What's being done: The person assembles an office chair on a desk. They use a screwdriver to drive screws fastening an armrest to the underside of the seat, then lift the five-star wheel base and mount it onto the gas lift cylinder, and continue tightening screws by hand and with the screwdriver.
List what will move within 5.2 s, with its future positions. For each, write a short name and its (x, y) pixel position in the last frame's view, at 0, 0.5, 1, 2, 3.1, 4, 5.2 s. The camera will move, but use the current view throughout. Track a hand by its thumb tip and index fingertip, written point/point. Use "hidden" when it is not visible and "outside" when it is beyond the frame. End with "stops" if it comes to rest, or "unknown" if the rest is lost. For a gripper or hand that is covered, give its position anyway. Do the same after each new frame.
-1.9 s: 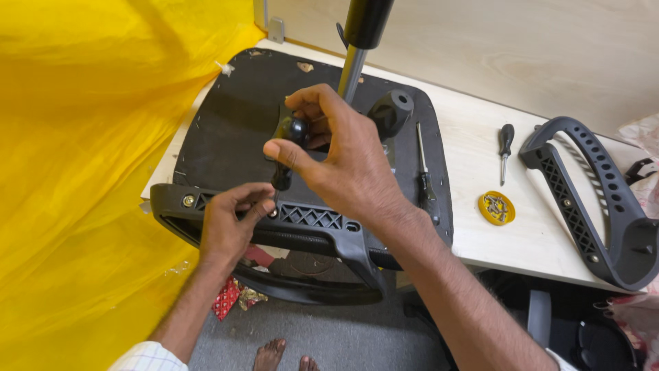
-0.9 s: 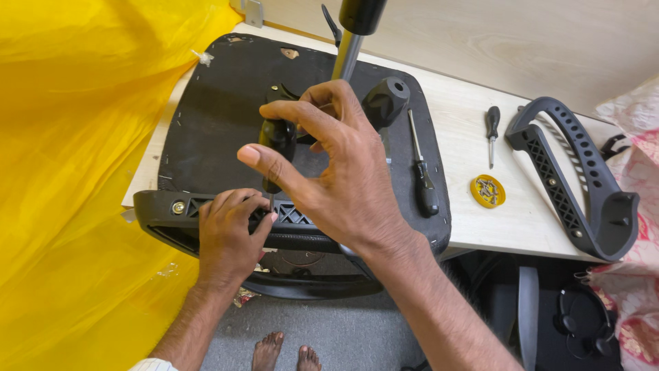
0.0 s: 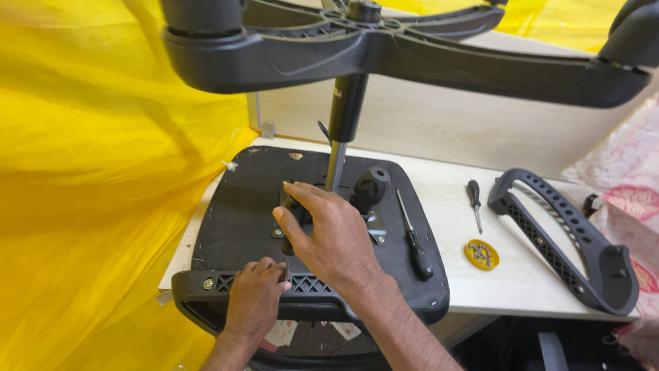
black-handled screwdriver: (291, 231) (290, 232) (291, 234) (291, 230) (283, 235) (283, 235) (276, 217)
right hand: (283, 212)/(291, 188) (283, 211)/(281, 186) (285, 210)/(290, 184) (285, 214)/(299, 187) (267, 227)/(281, 197) (268, 231)/(272, 200) (257, 221)/(264, 193)

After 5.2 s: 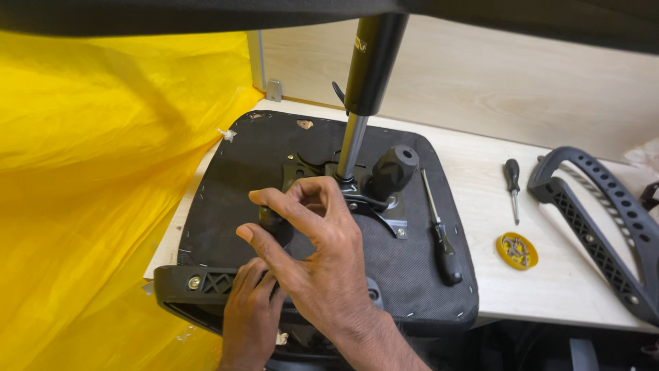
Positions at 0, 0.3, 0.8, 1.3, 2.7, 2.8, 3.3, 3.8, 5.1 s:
black-handled screwdriver: (275, 229) (285, 227) (277, 228) (286, 231) (287, 261) (288, 263) (294, 263) (295, 262) (290, 244)
black five-star wheel base: (386, 6) (386, 6) (386, 6) (386, 6) outside outside outside outside hidden
left hand: (287, 289)/(280, 268) (291, 290)/(283, 267) (291, 294)/(281, 266) (292, 286)/(278, 276) (292, 288)/(274, 281) (291, 289)/(275, 281) (289, 290)/(275, 282) (290, 289)/(274, 285) (291, 285)/(281, 273)
right hand: (249, 234)/(258, 196) (277, 234)/(271, 186) (268, 239)/(269, 184) (259, 237)/(279, 198) (221, 141)/outside (223, 150)/outside (223, 156)/(285, 10) (207, 181)/(260, 11) (280, 243)/(285, 200)

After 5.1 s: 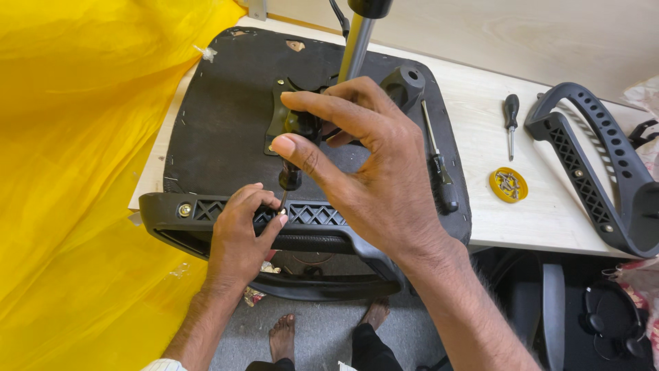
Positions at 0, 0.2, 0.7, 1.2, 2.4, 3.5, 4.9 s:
black-handled screwdriver: (295, 157) (292, 154) (270, 156) (262, 151) (279, 142) (273, 151) (284, 152)
right hand: (283, 154)/(289, 104) (286, 140)/(286, 92) (249, 161)/(252, 96) (221, 159)/(255, 116) (259, 149)/(262, 96) (260, 165)/(263, 111) (261, 164)/(270, 94)

